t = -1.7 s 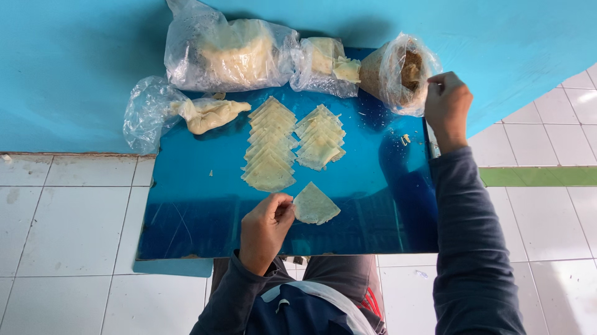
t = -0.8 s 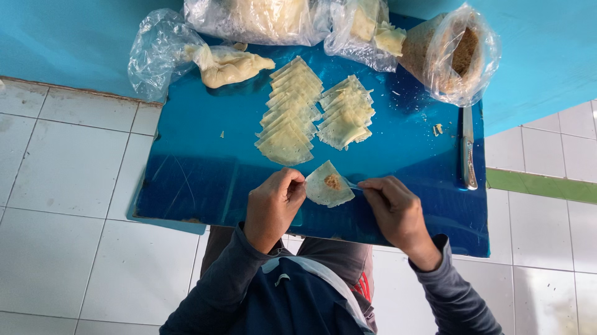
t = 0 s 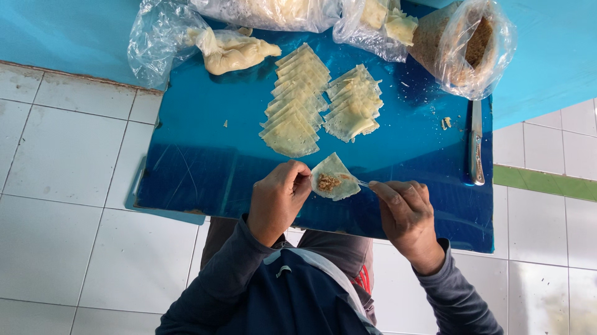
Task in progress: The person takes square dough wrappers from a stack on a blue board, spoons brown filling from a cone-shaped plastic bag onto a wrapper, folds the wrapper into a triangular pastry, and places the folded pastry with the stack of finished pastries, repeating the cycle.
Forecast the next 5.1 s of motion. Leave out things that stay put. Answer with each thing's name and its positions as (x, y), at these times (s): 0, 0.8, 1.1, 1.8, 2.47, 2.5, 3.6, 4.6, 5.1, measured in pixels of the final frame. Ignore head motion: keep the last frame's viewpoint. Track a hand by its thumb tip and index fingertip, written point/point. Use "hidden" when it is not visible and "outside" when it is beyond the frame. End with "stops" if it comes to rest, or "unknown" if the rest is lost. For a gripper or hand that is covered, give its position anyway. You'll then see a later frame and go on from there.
small clear plastic spoon: (356, 181) (486, 60) hidden hidden hidden hidden hidden hidden hidden
thin dough wrapper: (333, 179) (336, 180) (338, 179) (335, 178) (333, 174) (332, 174) (332, 168) stops
left hand: (311, 178)/(306, 173) (316, 179)/(312, 171) (324, 178)/(319, 171) (324, 187)/(327, 175) (323, 192)/(327, 178) (322, 192)/(327, 179) (325, 179)/(325, 170) (324, 177)/(319, 172) (328, 167)/(320, 160)
right hand: (378, 192)/(372, 183) (491, 73)/(499, 57) (377, 187)/(377, 171) (354, 189)/(349, 176) (336, 194)/(336, 178) (337, 194)/(336, 179) (337, 179)/(339, 171) (334, 183)/(336, 171) (333, 173)/(335, 166)

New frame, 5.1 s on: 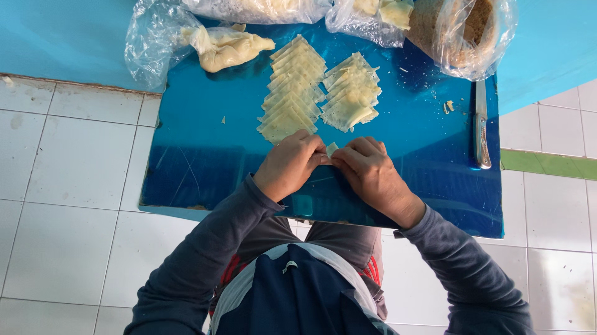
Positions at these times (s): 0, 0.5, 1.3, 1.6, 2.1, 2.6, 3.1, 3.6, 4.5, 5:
thin dough wrapper: (330, 154) (329, 152) (328, 141) (335, 138) (337, 232) hidden hidden hidden hidden hidden
thin dough wrapper: hidden hidden hidden hidden hidden (291, 128) (291, 128) (281, 122) (330, 156) (328, 157)
left hand: (328, 158)/(320, 151) (330, 156)/(316, 152) (319, 149)/(323, 131) (323, 145)/(319, 137) (295, 130)/(294, 116) (270, 141)/(257, 127) (272, 131)/(264, 130) (277, 127)/(270, 124) (315, 161)/(309, 136) (308, 158)/(304, 144)
right hand: (333, 164)/(335, 156) (332, 161)/(334, 151) (327, 159)/(330, 123) (336, 152)/(336, 124) (347, 242)/(343, 226) (327, 212)/(322, 203) (341, 199)/(331, 180) (279, 137)/(284, 128) (376, 143)/(371, 133) (484, 47)/(487, 39)

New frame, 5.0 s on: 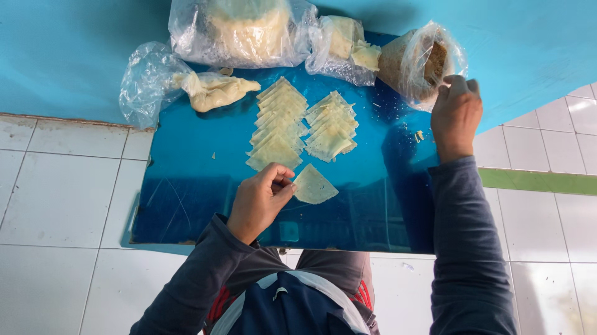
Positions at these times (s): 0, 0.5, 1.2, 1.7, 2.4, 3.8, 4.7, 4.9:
small clear plastic spoon: (438, 84) (436, 83) (449, 81) (330, 184) (330, 193) hidden hidden hidden
left hand: (295, 188)/(290, 175) (294, 188)/(290, 181) (294, 187)/(289, 181) (293, 188)/(287, 182) (293, 189)/(288, 183) (296, 188)/(293, 181) (304, 197)/(305, 184) (305, 196)/(305, 182)
right hand: (443, 85)/(445, 78) (446, 81)/(443, 79) (469, 88)/(463, 84) (353, 187)/(348, 182) (350, 198)/(339, 191) (399, 129)/(399, 116) (325, 194)/(317, 182) (318, 194)/(313, 181)

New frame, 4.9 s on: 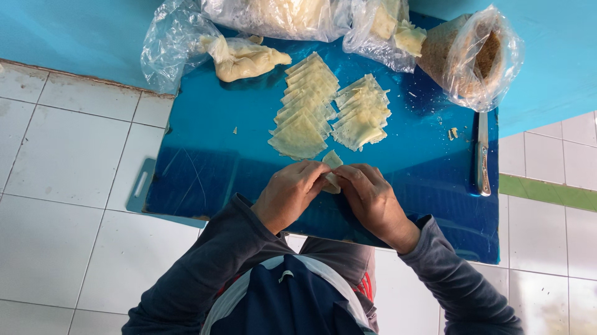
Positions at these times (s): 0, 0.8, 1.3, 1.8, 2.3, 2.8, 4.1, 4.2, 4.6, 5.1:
thin dough wrapper: (331, 173) (332, 166) (328, 174) (329, 174) (329, 176) (328, 171) (325, 173) (324, 174) (330, 163) (344, 168)
left hand: (326, 183)/(328, 169) (326, 189)/(326, 178) (324, 190)/(323, 181) (328, 179)/(320, 168) (323, 184)/(319, 177) (325, 175)/(315, 169) (321, 173)/(316, 170) (322, 176)/(315, 173) (324, 172)/(322, 163) (322, 154)/(319, 143)
right hand: (340, 182)/(337, 168) (340, 187)/(335, 173) (334, 187)/(334, 175) (333, 194)/(332, 180) (329, 193)/(332, 175) (331, 183)/(333, 171) (335, 180)/(334, 167) (336, 183)/(334, 167) (331, 181)/(332, 148) (350, 177)/(354, 169)

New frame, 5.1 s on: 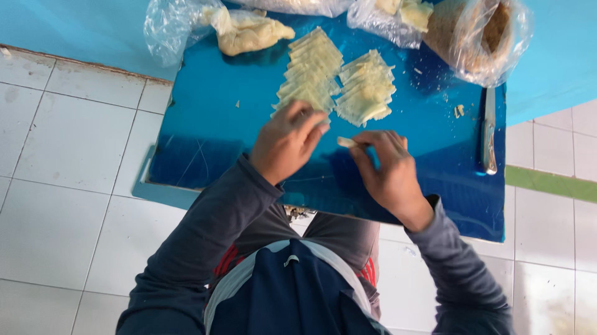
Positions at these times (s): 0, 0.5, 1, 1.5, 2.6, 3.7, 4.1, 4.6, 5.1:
small clear plastic spoon: hidden hidden hidden hidden hidden (484, 51) (491, 49) (492, 49) (504, 39)
thin dough wrapper: hidden hidden (301, 115) (290, 112) hidden (331, 153) stops
left hand: (325, 127)/(322, 116) (308, 106)/(302, 103) (274, 125)/(259, 114) (274, 126)/(267, 116) (305, 143)/(308, 127) (312, 152)/(310, 143) stops
right hand: (353, 152)/(358, 144) (302, 209)/(303, 206) (357, 273)/(342, 246) (291, 139)/(290, 123) (361, 139)/(353, 123) (486, 60)/(498, 51) (498, 63)/(500, 50) (504, 64)/(502, 55) (513, 55)/(514, 44)

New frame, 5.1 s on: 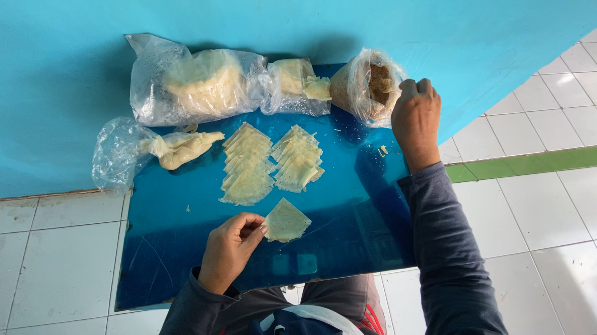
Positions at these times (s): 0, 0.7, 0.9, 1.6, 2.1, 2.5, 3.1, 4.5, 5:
small clear plastic spoon: (393, 87) (389, 95) (387, 94) (383, 86) (389, 76) (390, 75) (390, 86) (343, 150) (302, 214)
right hand: (405, 96)/(402, 88) (401, 100)/(399, 98) (396, 97)/(394, 95) (392, 84)/(395, 82) (399, 77)/(398, 76) (401, 79)/(400, 77) (397, 91)/(395, 84) (370, 153)/(361, 147) (322, 214)/(315, 209)

